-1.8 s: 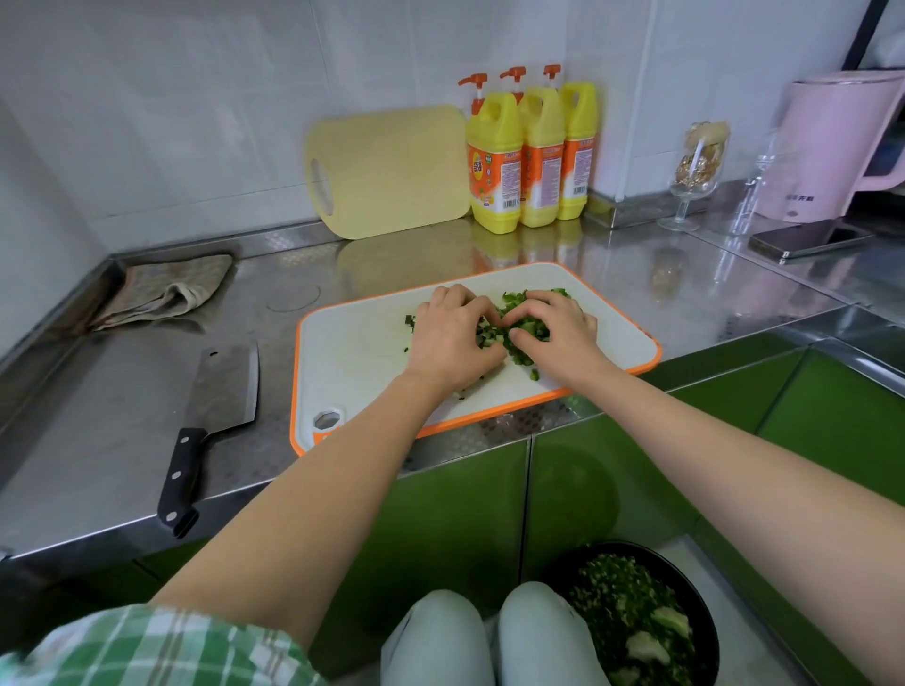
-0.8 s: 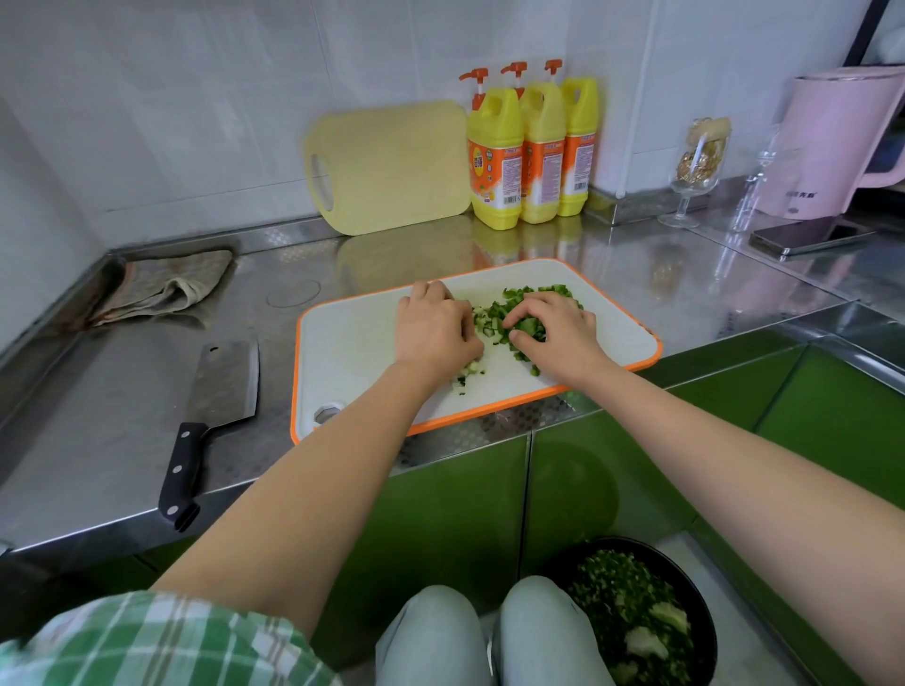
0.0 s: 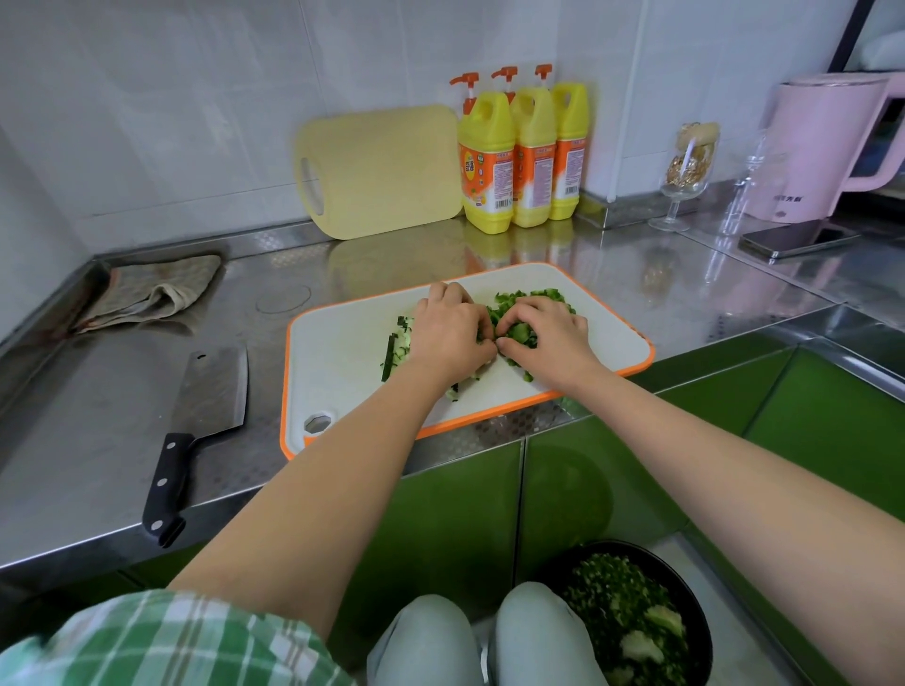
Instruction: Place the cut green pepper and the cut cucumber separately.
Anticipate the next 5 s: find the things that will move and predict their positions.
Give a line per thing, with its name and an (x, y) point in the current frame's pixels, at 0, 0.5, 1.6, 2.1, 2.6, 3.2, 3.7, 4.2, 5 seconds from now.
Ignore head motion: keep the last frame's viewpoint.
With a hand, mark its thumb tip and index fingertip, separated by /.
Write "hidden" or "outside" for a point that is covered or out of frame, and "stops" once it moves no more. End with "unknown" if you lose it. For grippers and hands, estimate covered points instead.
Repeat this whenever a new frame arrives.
left hand: (495, 336)/(488, 332) (456, 336)/(451, 327) (476, 322)/(477, 319) (457, 326)/(458, 311) (483, 324)/(477, 308) (444, 323)/(448, 319) (445, 318)/(445, 318) (452, 314)/(454, 315) (436, 318)/(443, 316)
right hand: (497, 337)/(498, 330) (501, 337)/(497, 338) (493, 324)/(493, 319) (489, 317)/(484, 321) (497, 319)/(487, 314) (494, 323)/(491, 318) (493, 323)/(486, 311) (483, 317)/(489, 312) (476, 295)/(472, 302)

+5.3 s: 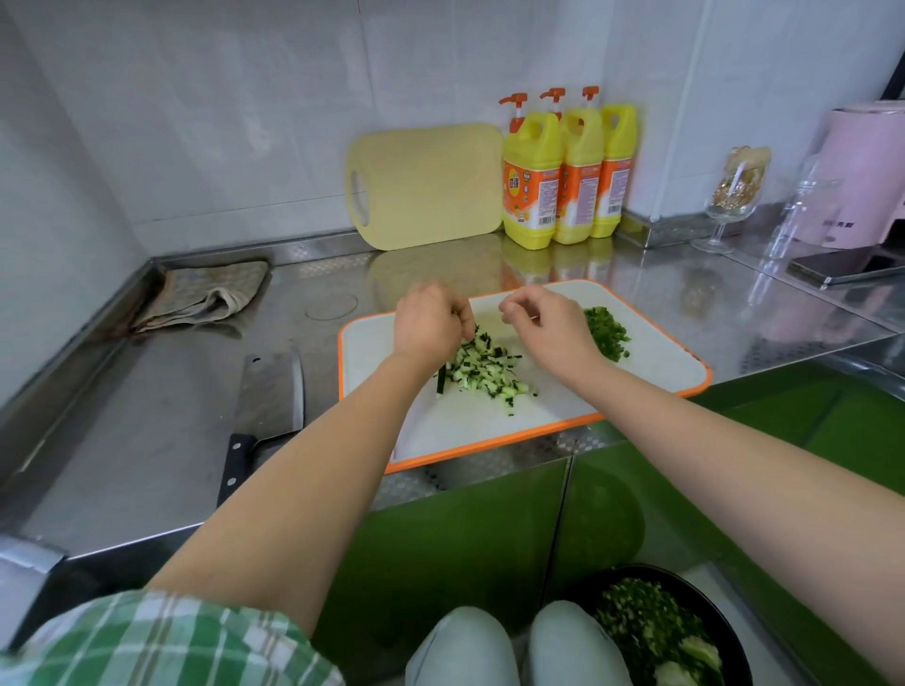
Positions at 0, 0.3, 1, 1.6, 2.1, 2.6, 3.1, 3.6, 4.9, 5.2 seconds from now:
black-handled cleaver: (262, 419) (262, 419) (262, 419) (262, 419) (262, 419) (261, 427) (282, 420) (283, 422) (405, 302) (411, 319)
pile of diced cucumber: (484, 368) (453, 352) (450, 362) (440, 358) (436, 364) (429, 376) (434, 365) (441, 365) (423, 416) (423, 416)
thin cucumber strip: (441, 379) (441, 379) (435, 387) (399, 342) (392, 366) (390, 370) (390, 370) (390, 370) hidden (395, 363)
left hand: (440, 326)/(471, 333) (425, 317)/(426, 338) (452, 370)/(412, 379) (397, 347)/(365, 365) (377, 361)/(357, 373) (273, 418)/(239, 403) (290, 414)/(259, 398) (289, 413)/(264, 396) (403, 308)/(418, 305) (370, 383)/(376, 384)
right hand: (507, 304)/(502, 308) (466, 335)/(477, 333) (472, 306)/(473, 321) (456, 338)/(476, 339) (455, 330)/(456, 331) (429, 354)/(425, 339) (441, 346)/(483, 318) (452, 333)/(477, 323) (439, 298)/(429, 332) (438, 322)/(431, 348)

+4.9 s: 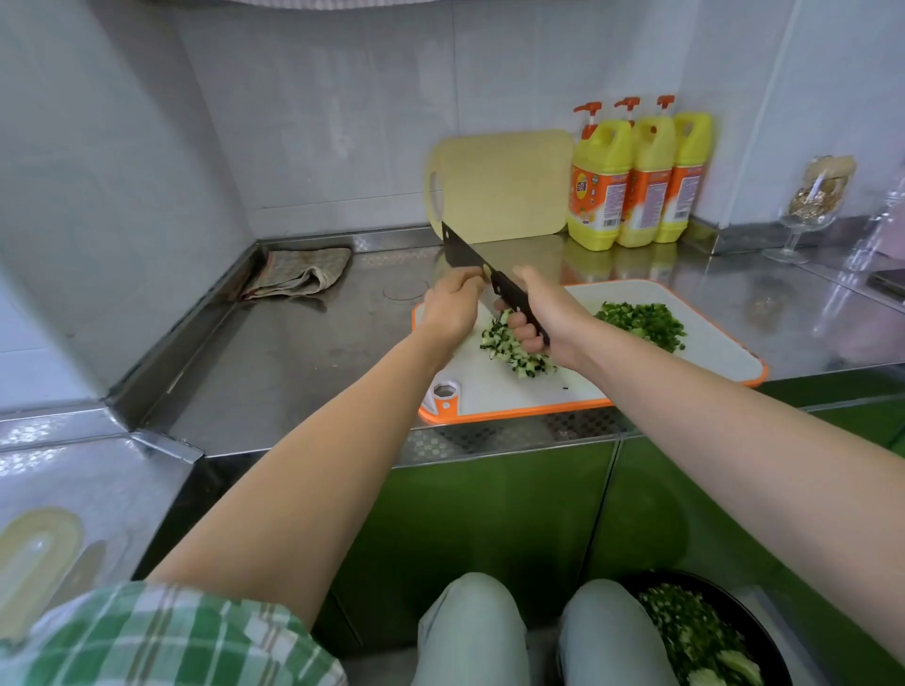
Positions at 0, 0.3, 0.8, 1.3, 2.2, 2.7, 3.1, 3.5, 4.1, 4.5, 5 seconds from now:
black-handled cleaver: (484, 276) (486, 292) (471, 302) (470, 313) (480, 314) (480, 310) (477, 316) stops
left hand: (477, 286)/(490, 285) (440, 352)/(445, 354) (430, 345)/(444, 341) (433, 350)/(449, 345) (439, 349)/(455, 348) (443, 348)/(456, 347) (441, 346)/(457, 346) (435, 351)/(443, 355) (441, 348)/(447, 351) (434, 352)/(440, 357) (439, 355)/(437, 358)
right hand: (510, 278)/(499, 307) (506, 300)/(499, 322) (492, 315)/(497, 331) (487, 328)/(496, 351) (499, 329)/(503, 337) (496, 323)/(499, 331) (497, 333)/(500, 340) (495, 334)/(498, 338) (495, 335)/(499, 341) (492, 333)/(496, 342) (491, 328)/(498, 336)

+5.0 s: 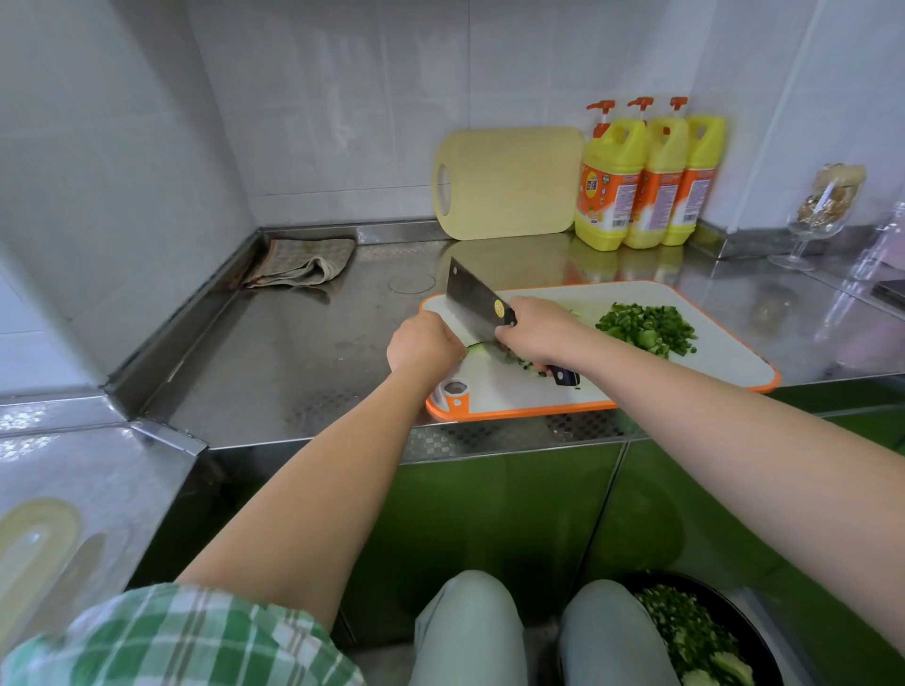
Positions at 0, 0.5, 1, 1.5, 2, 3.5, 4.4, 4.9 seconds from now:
black-handled cleaver: (489, 313) (487, 314) (490, 310) (489, 312) (490, 312) (492, 321) (495, 332) (527, 297)
left hand: (448, 350)/(446, 354) (448, 348)/(455, 352) (455, 349)/(462, 352) (455, 350)/(467, 351) (462, 347)/(471, 342) (475, 347)/(481, 341) (452, 326)/(468, 329) (470, 322)/(487, 332)
right hand: (504, 325)/(511, 333) (503, 326)/(511, 334) (506, 324)/(515, 333) (504, 326)/(514, 336) (506, 327)/(515, 337) (509, 335)/(515, 346) (515, 347)/(517, 357) (548, 294)/(538, 313)

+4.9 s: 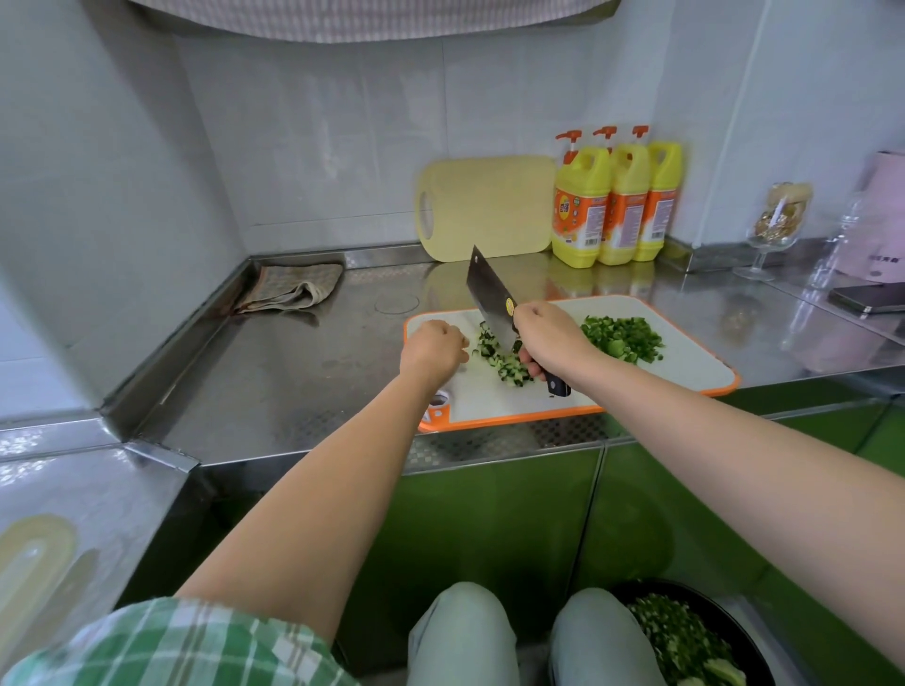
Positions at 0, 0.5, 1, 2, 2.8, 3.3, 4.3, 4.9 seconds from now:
black-handled cleaver: (502, 313) (475, 320) (460, 333) (346, 372) (357, 381) stops
pile of diced cucumber: (502, 356) (502, 356) (502, 356) (493, 345) (500, 347) (513, 323) (508, 319) (520, 323)
left hand: (449, 337)/(465, 347) (470, 327)/(482, 332) (450, 327)/(451, 335) (344, 348)/(348, 365) (377, 333)/(367, 329) (480, 288)/(479, 305) (471, 290)/(493, 310) (501, 310)/(508, 308)
right hand: (518, 309)/(511, 327) (500, 321)/(487, 313) (499, 314)/(500, 301) (438, 342)/(451, 336) (514, 319)/(521, 313) (527, 301)/(535, 314) (544, 277)/(537, 301) (553, 342)/(542, 346)

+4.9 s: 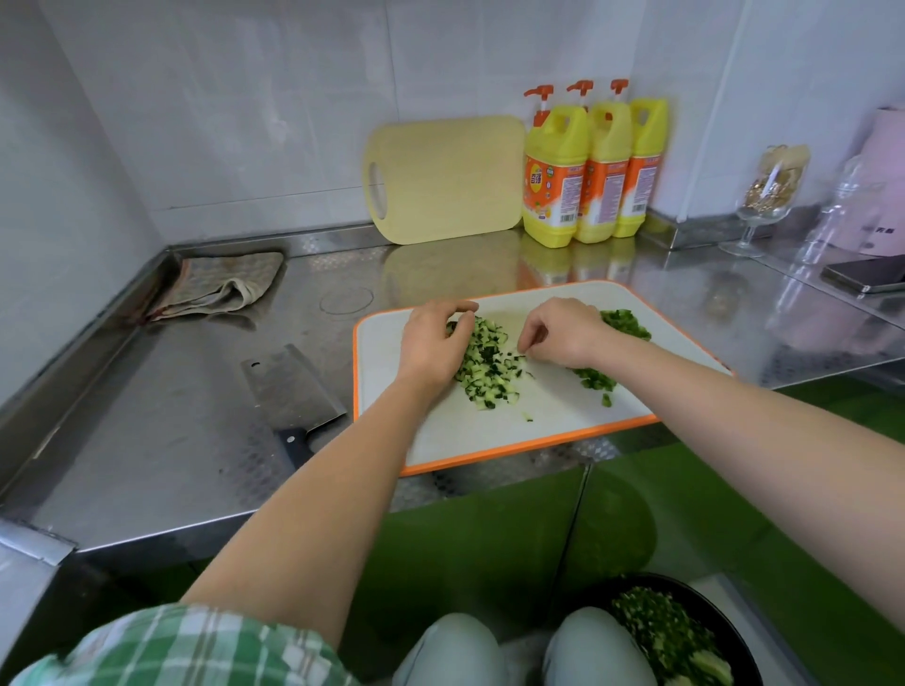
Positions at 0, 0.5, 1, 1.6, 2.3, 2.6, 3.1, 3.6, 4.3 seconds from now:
left hand: (467, 311)/(476, 307) (517, 344)/(518, 350) (470, 328)/(470, 332) (448, 347)/(440, 336) (448, 348)/(449, 341) (456, 346)/(460, 349) (465, 349)/(475, 349) (441, 313)/(444, 317) (427, 294)/(450, 306)
right hand: (529, 346)/(517, 352) (546, 320)/(532, 323) (516, 369)/(517, 367) (523, 382)/(528, 386) (506, 393)/(503, 394) (528, 383)/(527, 384) (531, 404)/(528, 397) (507, 303)/(507, 303) (496, 281)/(482, 298)

